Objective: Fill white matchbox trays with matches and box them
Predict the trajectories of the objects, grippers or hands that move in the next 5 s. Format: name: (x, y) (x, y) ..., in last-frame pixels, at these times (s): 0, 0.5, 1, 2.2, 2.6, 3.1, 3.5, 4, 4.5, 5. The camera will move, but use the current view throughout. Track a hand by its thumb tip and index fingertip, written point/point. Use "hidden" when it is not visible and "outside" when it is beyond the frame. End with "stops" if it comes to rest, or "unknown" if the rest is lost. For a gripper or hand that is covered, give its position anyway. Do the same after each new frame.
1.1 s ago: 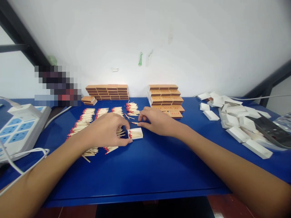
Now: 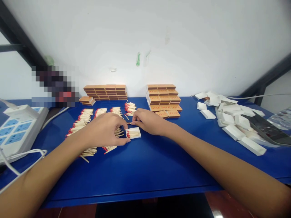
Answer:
red-tipped match: (126, 117) (126, 117) (125, 117) (131, 124) hidden hidden hidden hidden hidden hidden
red-tipped match: hidden hidden hidden hidden (128, 116) (130, 118) (132, 117) (132, 118) (130, 125) hidden
left hand: (128, 139)/(126, 132) (128, 135)/(125, 130) (130, 139)/(127, 133) (127, 133)/(125, 129) stops
right hand: (133, 122)/(135, 124) (135, 125)/(136, 126) (127, 117)/(131, 118) (132, 119)/(134, 121) (132, 115)/(133, 116) (133, 116)/(134, 118) (134, 118)/(136, 120) (134, 118)/(136, 119) (134, 123)/(135, 125) (137, 115)/(138, 115)

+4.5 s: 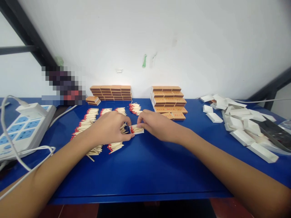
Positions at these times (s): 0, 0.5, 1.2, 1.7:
right hand: (139, 123)/(140, 126) (141, 116)/(143, 115) (145, 117)/(145, 119) (140, 119)/(141, 120)

